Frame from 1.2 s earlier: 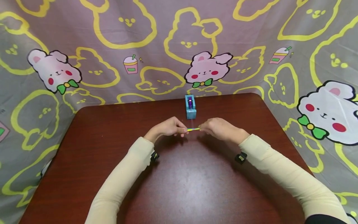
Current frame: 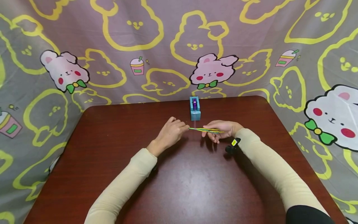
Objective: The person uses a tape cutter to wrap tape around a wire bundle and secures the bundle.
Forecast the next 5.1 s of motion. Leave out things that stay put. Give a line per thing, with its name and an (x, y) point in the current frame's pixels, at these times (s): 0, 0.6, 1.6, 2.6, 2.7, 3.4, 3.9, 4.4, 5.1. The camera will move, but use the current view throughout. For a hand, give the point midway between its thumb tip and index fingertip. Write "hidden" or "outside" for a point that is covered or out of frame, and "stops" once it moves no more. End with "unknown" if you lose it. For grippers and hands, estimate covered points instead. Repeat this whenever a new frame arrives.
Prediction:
right hand: (204, 132) (206, 132) (207, 128) (205, 125) (205, 128) (206, 130) (207, 127) (210, 125) (210, 125)

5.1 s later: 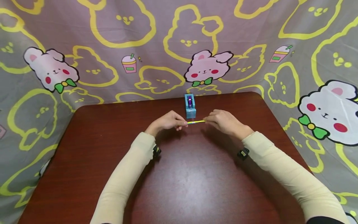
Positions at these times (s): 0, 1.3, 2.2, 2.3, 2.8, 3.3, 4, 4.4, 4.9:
left hand: (186, 125) (186, 123) (185, 118) (185, 119) (185, 122) (184, 118) (185, 120) (185, 121) (186, 117)

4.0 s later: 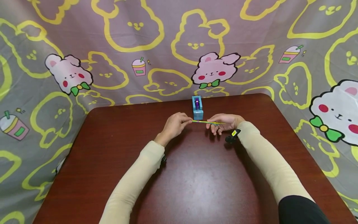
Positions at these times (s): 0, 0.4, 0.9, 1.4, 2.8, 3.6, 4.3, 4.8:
right hand: (208, 125) (209, 126) (209, 123) (208, 123) (207, 120) (210, 118) (211, 117) (209, 121)

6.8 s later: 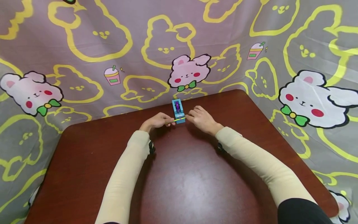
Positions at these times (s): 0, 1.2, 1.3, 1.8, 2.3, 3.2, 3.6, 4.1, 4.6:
right hand: (188, 116) (182, 120) (182, 119) (182, 119) (182, 120) (182, 120) (182, 121) (182, 123) (185, 122)

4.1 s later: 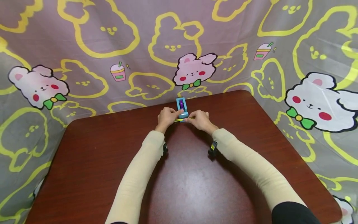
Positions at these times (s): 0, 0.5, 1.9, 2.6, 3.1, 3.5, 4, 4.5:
yellow, green and blue wire bundle: (182, 120) (184, 120) (182, 123) (181, 124) (181, 126) (182, 128) (180, 127) (178, 125)
left hand: (180, 114) (177, 119) (172, 126) (172, 126) (173, 126) (172, 128) (168, 128) (165, 128)
right hand: (185, 121) (189, 120) (186, 125) (183, 125) (184, 127) (186, 132) (193, 128) (194, 124)

